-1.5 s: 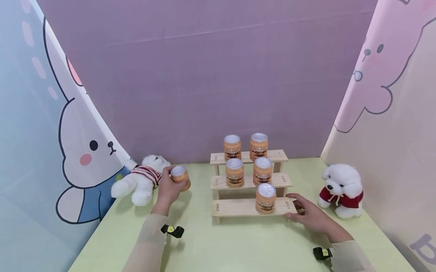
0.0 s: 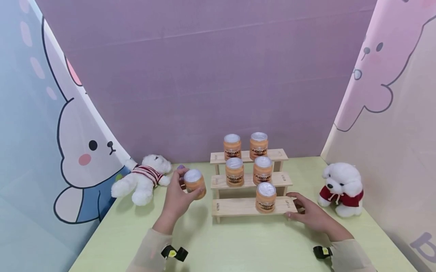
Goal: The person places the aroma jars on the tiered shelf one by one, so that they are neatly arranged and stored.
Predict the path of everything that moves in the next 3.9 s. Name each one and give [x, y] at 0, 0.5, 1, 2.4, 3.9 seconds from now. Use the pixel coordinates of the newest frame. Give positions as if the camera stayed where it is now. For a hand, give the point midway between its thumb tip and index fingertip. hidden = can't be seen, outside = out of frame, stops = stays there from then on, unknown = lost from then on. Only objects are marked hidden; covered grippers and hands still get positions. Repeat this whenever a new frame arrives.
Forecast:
orange aroma jar with silver top: [195, 184] [209, 191] [220, 198] [230, 200] [236, 200]
left hand: [194, 180] [209, 187] [220, 194] [227, 200] [232, 201]

